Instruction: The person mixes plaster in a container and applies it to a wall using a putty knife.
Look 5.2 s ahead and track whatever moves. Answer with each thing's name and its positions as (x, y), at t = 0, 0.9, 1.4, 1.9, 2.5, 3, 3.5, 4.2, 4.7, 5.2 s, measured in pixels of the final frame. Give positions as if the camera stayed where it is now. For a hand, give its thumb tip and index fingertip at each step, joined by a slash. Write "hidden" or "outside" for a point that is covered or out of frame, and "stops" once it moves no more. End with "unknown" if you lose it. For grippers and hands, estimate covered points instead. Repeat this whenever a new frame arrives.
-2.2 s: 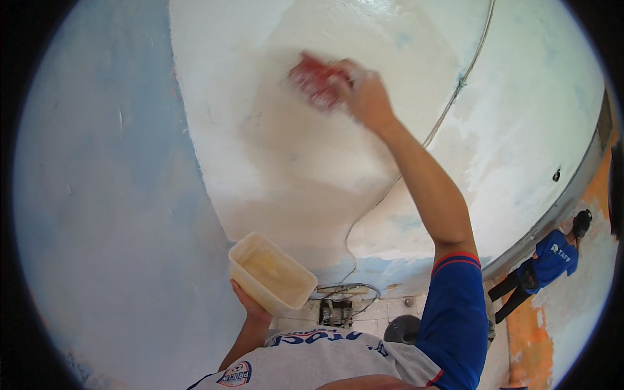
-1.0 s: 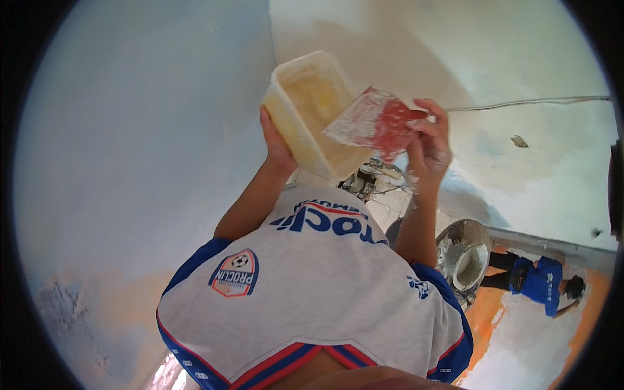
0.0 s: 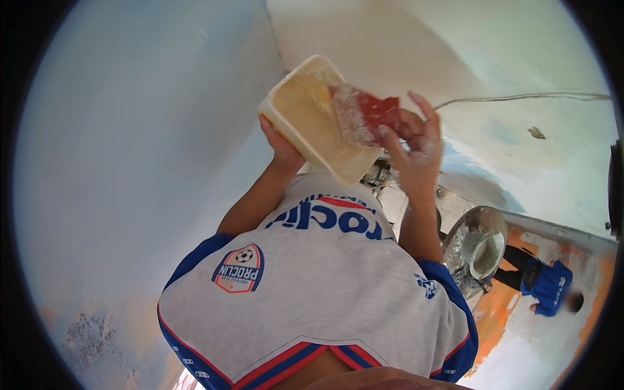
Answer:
translucent plastic plaster tub: (317, 119) (307, 77) (319, 94) (325, 106) (328, 111) (332, 112) (332, 111) (328, 116) stops
red plastic putty scraper: (365, 117) (338, 60) (372, 111) (582, 70) hidden outside hidden hidden hidden outside
left hand: (255, 113)/(294, 84) (233, 72)/(286, 41) (257, 96)/(302, 70) (256, 100)/(296, 77) (259, 109)/(301, 86) (263, 105)/(304, 85) (264, 101)/(307, 82) (263, 107)/(303, 87) (262, 107)/(303, 87) unknown
right hand: (380, 128)/(391, 108) (360, 75)/(371, 50) (382, 125)/(379, 109) (593, 113)/(591, 89) unknown

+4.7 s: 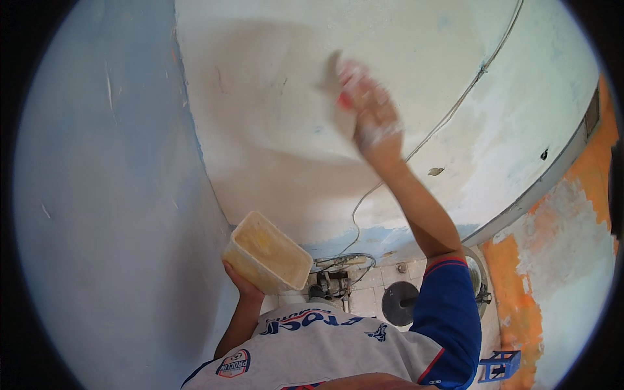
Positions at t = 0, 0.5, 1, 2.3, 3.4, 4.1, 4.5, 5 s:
translucent plastic plaster tub: (267, 253) (269, 254) (271, 256) (273, 255) (271, 257) (261, 252) (247, 260) (250, 261)
red plastic putty scraper: (355, 84) (338, 107) (353, 106) (419, 80) (401, 73) (308, 87) (292, 124) (276, 167)
right hand: (357, 108)/(345, 82) (342, 133)/(331, 113) (348, 129)/(337, 115) (418, 102)/(413, 78) (394, 100)/(390, 75) (308, 119)/(298, 96) (304, 149)/(283, 127) (285, 185)/(270, 166)

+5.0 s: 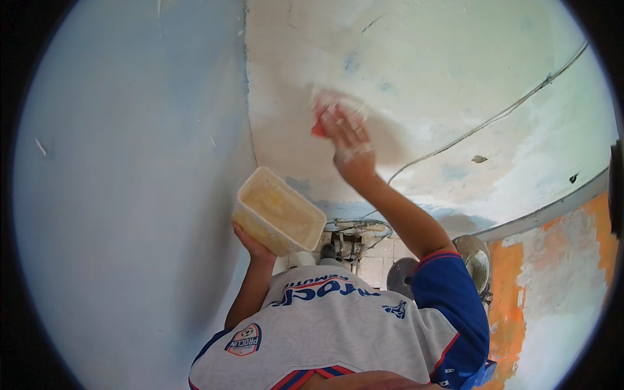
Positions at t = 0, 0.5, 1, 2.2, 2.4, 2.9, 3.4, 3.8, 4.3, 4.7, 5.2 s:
translucent plastic plaster tub: (279, 211) (280, 209) (283, 208) (286, 196) (284, 201) (307, 215) (324, 234) (353, 236) (358, 254) (336, 237) (300, 215)
red plastic putty scraper: (336, 112) (332, 119) (335, 108) (310, 191) (314, 202) (375, 215) (411, 260) (409, 263) (401, 250) (388, 217) (422, 101)
left hand: (231, 223)/(254, 199) (232, 220)/(255, 196) (234, 219)/(257, 196) (246, 202)/(270, 181) (249, 206)/(272, 183) (268, 225)/(288, 198) (276, 230)/(308, 198) (312, 237)/(334, 214) (325, 239)/(342, 230) (299, 224)/(319, 216) (259, 203)/(284, 193)
right hand: (341, 134)/(331, 110) (341, 133)/(329, 111) (335, 128)/(324, 107) (322, 200)/(316, 182) (325, 211)/(316, 194) (389, 222)/(381, 204) (424, 249)/(416, 227) (416, 252)/(405, 235) (411, 240)/(402, 224) (404, 208)/(392, 196) (425, 121)/(425, 99)

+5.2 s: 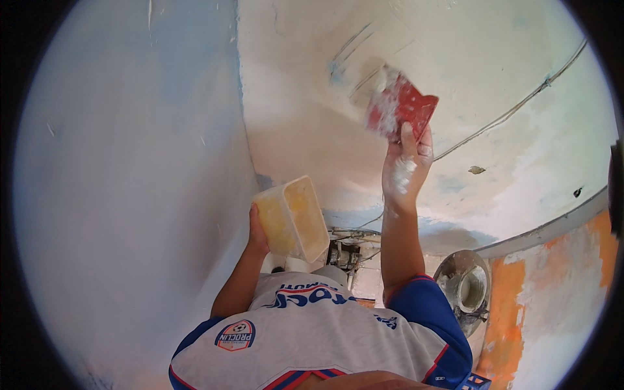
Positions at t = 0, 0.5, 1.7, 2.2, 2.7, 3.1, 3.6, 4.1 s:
translucent plastic plaster tub: (292, 218) (279, 217) (270, 209) (271, 209) (271, 205) (275, 208) (279, 208) (282, 209)
red plastic putty scraper: (401, 105) (344, 94) (335, 106) (330, 116) (320, 137) (392, 79) (419, 56) (343, 153)
left hand: (253, 204)/(278, 196) (239, 203)/(267, 196) (228, 198)/(257, 187) (229, 197)/(257, 187) (228, 192)/(257, 181) (233, 195)/(262, 186) unknown
right hand: (403, 124)/(404, 104) (343, 121)/(329, 106) (347, 129)/(329, 115) (338, 137)/(321, 125) (333, 153)/(313, 142) (389, 109)/(379, 86) (409, 91)/(400, 67) (348, 171)/(339, 155)

